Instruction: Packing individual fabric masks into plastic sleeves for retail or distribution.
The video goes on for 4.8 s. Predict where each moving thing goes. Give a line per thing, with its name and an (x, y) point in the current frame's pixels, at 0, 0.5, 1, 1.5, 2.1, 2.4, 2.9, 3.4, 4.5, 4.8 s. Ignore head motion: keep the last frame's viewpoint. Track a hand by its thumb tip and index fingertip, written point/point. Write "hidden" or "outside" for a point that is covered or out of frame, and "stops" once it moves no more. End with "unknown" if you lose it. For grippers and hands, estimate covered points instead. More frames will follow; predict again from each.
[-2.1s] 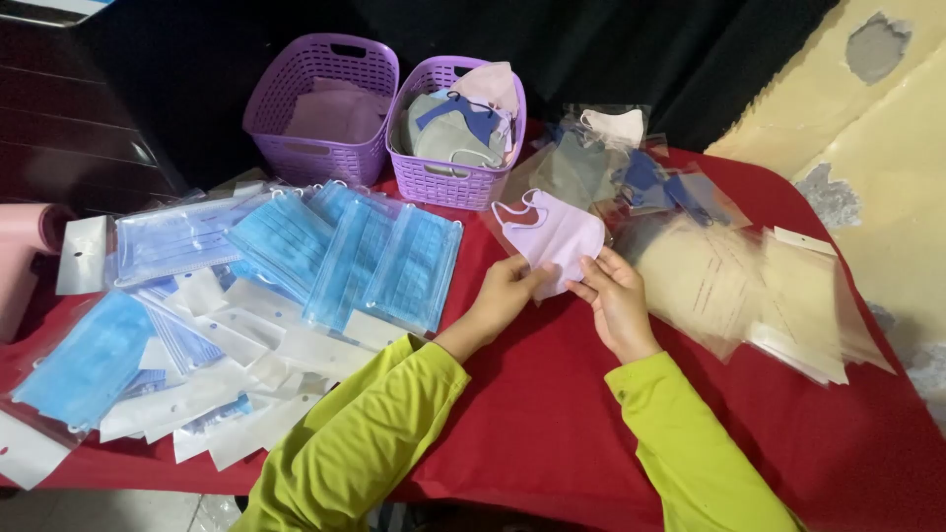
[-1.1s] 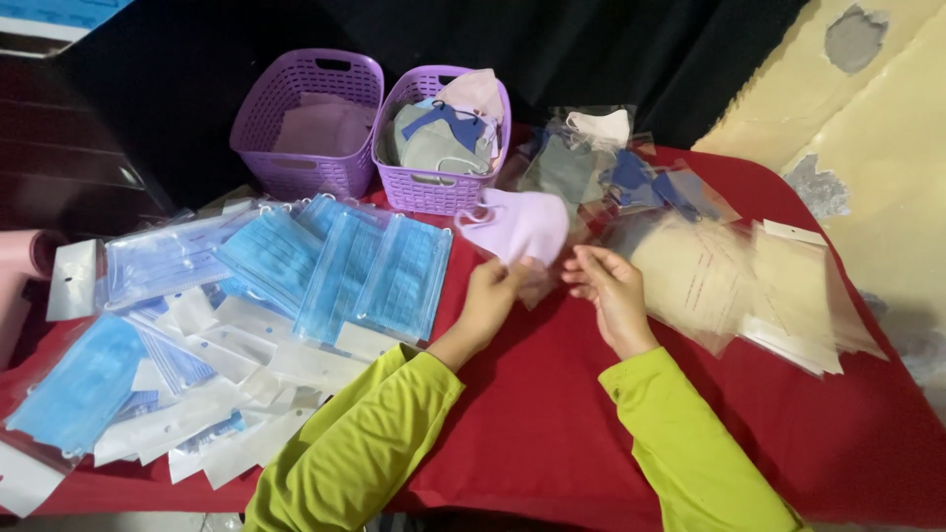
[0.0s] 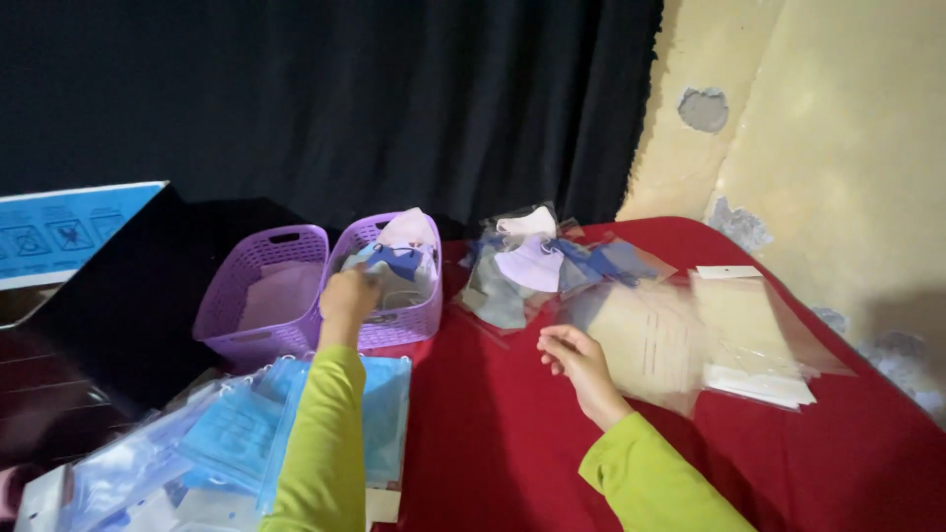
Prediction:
grey mask with white loops: (393, 287) (424, 232) (488, 424) (486, 431) (486, 431) (486, 431) (481, 430) (536, 428) (508, 378) (509, 375)
clear plastic sleeve: hidden (618, 343) (614, 345) (499, 343) (480, 343) (478, 344) (463, 346) (462, 360) (453, 352) (453, 352)
left hand: (376, 278)/(368, 269) (406, 241)/(406, 235) (478, 391)/(475, 384) (502, 407)/(488, 361) (458, 375)/(443, 344) (467, 384)/(441, 346) (439, 368)/(405, 337) (441, 369)/(404, 339) (437, 361)/(424, 350) (439, 364)/(427, 353)
right hand: (543, 339)/(542, 333) (588, 343)/(590, 332) (599, 350)/(606, 350) (509, 380)/(509, 382) (499, 380)/(497, 373) (482, 399)/(487, 362) (474, 413)/(481, 394) (550, 419)/(542, 406) (514, 379)/(510, 362) (510, 376)/(507, 358)

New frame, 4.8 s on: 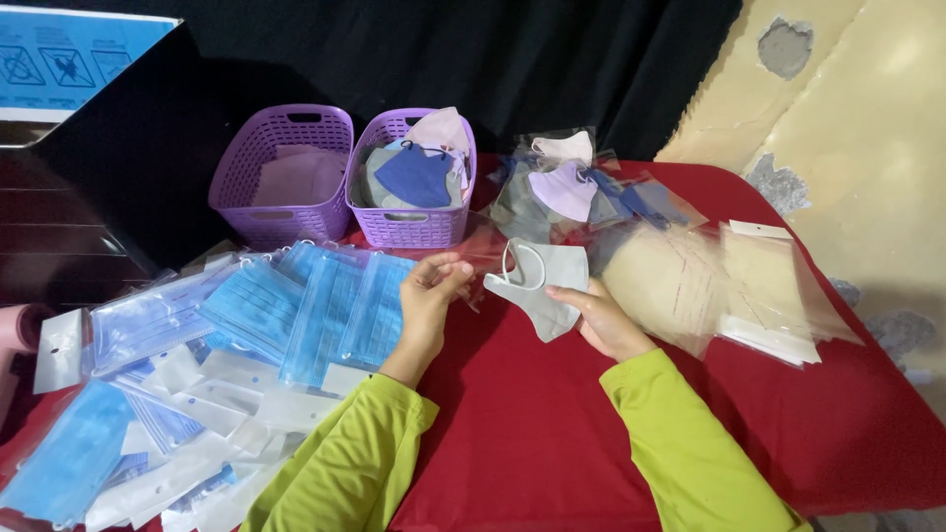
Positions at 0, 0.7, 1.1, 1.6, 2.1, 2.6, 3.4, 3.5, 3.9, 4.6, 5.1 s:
grey mask with white loops: (542, 287) (537, 297) (541, 282) (533, 280) (522, 280) (518, 274) (515, 267) (520, 264) (523, 260) (512, 265) (511, 265)
left hand: (470, 268)/(457, 256) (474, 270)/(465, 257) (484, 271)/(470, 248) (494, 283)/(476, 246) (495, 287)/(475, 244) (514, 301)/(500, 279) (523, 300)/(511, 294) (517, 301)/(511, 295) (524, 305)/(518, 293) (518, 296)/(505, 273) (519, 287)/(509, 287)
right hand: (543, 288)/(539, 271) (539, 298)/(534, 285) (543, 280)/(542, 265) (526, 283)/(532, 263) (536, 291)/(535, 278) (535, 287)/(544, 277) (538, 286)/(549, 266) (544, 282)/(557, 262) (546, 279)/(563, 258) (543, 283)/(542, 265) (538, 286)/(542, 267)

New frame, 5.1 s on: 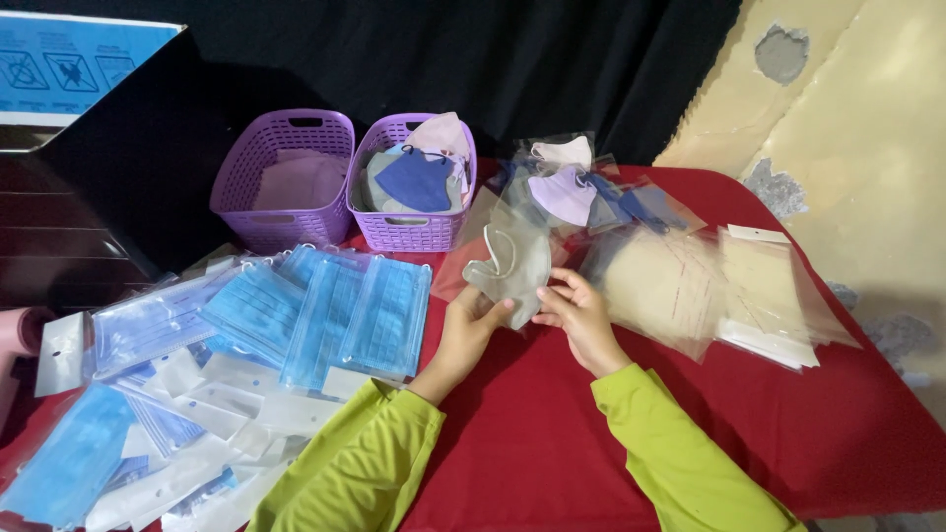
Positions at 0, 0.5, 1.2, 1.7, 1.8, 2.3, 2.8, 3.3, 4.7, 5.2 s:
grey mask with white loops: (511, 269) (509, 266) (522, 267) (577, 249) (577, 249) (533, 238) stops
clear plastic sleeve: (501, 262) (506, 264) (521, 268) (577, 249) (577, 249) (533, 238) stops
navy blue fabric mask: (415, 180) (415, 180) (415, 180) (415, 180) (415, 180) (422, 175) (415, 172) (423, 169) (506, 317) (511, 305)
left hand: (519, 291)/(509, 290) (529, 305)/(515, 307) (534, 329)/(524, 304) (532, 349)/(534, 317) (529, 339)/(529, 310) (428, 181)/(418, 161) (448, 193)/(406, 195) (423, 191)/(409, 181) unknown
right hand: (539, 289)/(542, 270) (535, 295)/(536, 290) (550, 280)/(551, 267) (563, 272)/(557, 264) (555, 280)/(563, 270) (565, 287)/(561, 253) (579, 289)/(592, 277) (578, 291)/(592, 277) (496, 335)/(493, 297) (508, 311)/(504, 289)

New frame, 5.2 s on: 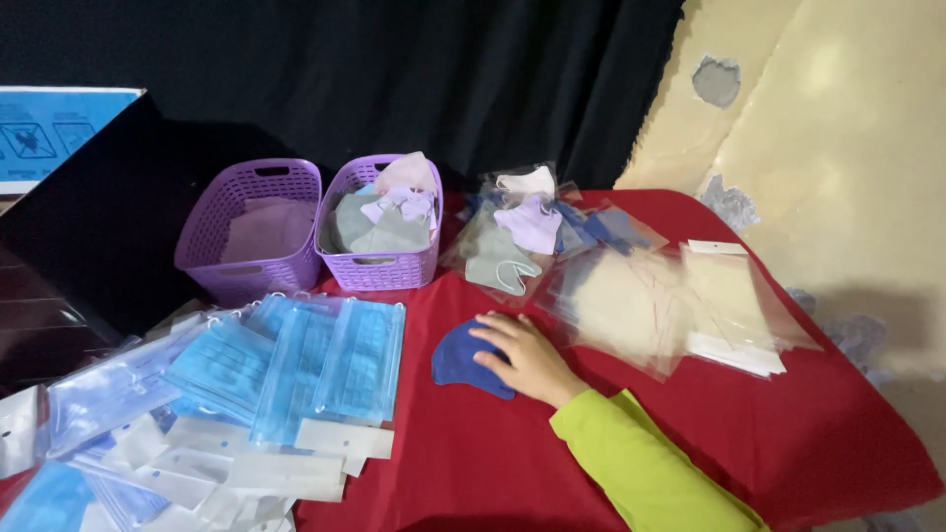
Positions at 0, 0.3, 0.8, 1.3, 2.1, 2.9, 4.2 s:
clear plastic sleeve: hidden (608, 307) (605, 304) (531, 292) (461, 335) (472, 310) (471, 305)
right hand: (476, 356)/(471, 333) (541, 304)/(546, 283) (595, 299)/(601, 293) (543, 292)/(536, 280) (493, 349)/(480, 319) (476, 360)/(493, 339) (505, 350)/(509, 300)

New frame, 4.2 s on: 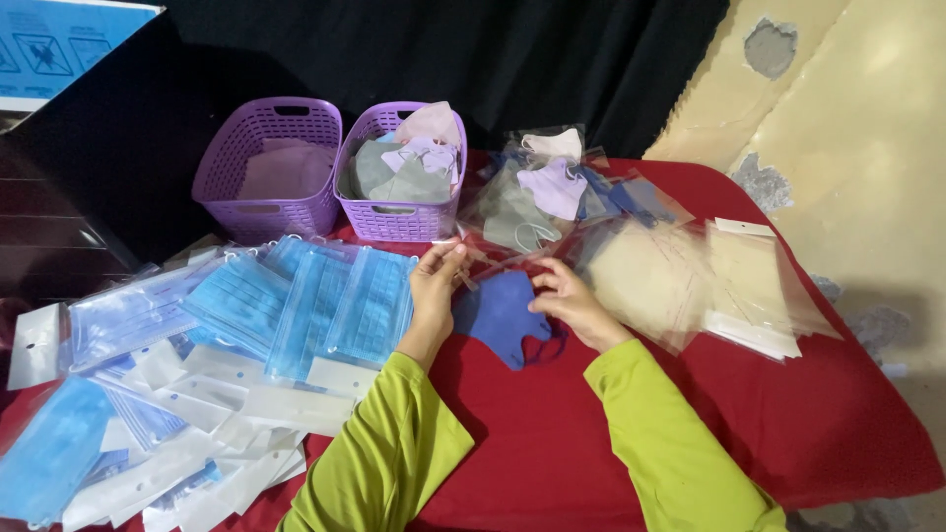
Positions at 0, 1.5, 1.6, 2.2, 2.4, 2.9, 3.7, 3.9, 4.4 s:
navy blue fabric mask: (501, 313) (524, 291) (527, 287) (544, 263) (544, 263) (542, 263) (552, 254) (550, 255) (536, 258)
clear plastic sleeve: (500, 260) (491, 256) (490, 257) (484, 259) (481, 260) (473, 260) (474, 258) (474, 257) (496, 242)
left hand: (464, 247)/(460, 241) (463, 246)/(459, 246) (460, 249)/(457, 250) (472, 251)/(464, 251) (483, 256)/(472, 259) (497, 261)/(488, 252) (492, 258)/(495, 247) (493, 262)/(494, 250) (502, 261)/(497, 236)
right hand: (527, 310)/(535, 261) (524, 298)/(523, 281) (528, 292)/(527, 278) (543, 270)/(547, 257) (541, 270)/(548, 255) (541, 269)/(549, 252) (565, 258)/(578, 252) (554, 261)/(566, 252) (556, 259)/(552, 261)

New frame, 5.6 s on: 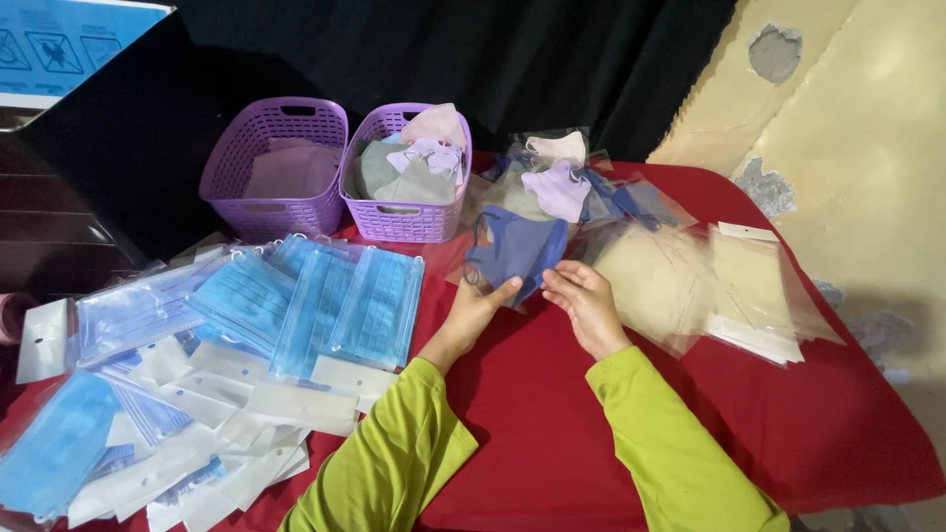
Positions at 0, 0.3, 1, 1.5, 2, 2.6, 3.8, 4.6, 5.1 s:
navy blue fabric mask: (517, 253) (513, 254) (507, 256) (540, 206) (532, 196) stops
clear plastic sleeve: (506, 247) (506, 251) (504, 253) (537, 209) (532, 197) stops
grey mask with white loops: (415, 183) (415, 183) (415, 183) (415, 183) (415, 183) (420, 186) (505, 334) stops
clear plastic sleeve: hidden hidden hidden hidden hidden (639, 277) (626, 274) (508, 253) (496, 250)
left hand: (527, 275)/(520, 263) (532, 282)/(523, 262) (543, 301)/(534, 299) (545, 307)/(539, 282) (533, 302)/(537, 278) (435, 180)/(419, 176) (479, 317)/(504, 307) (536, 317)/(521, 260) (501, 287)/(454, 228)
right hand: (547, 272)/(553, 267) (546, 273)/(549, 269) (549, 270)/(550, 264) (579, 253)/(574, 246) (566, 267)/(575, 248) (567, 283)/(584, 264) (639, 279)/(652, 278) (555, 270)/(544, 272) (513, 293)/(500, 273)

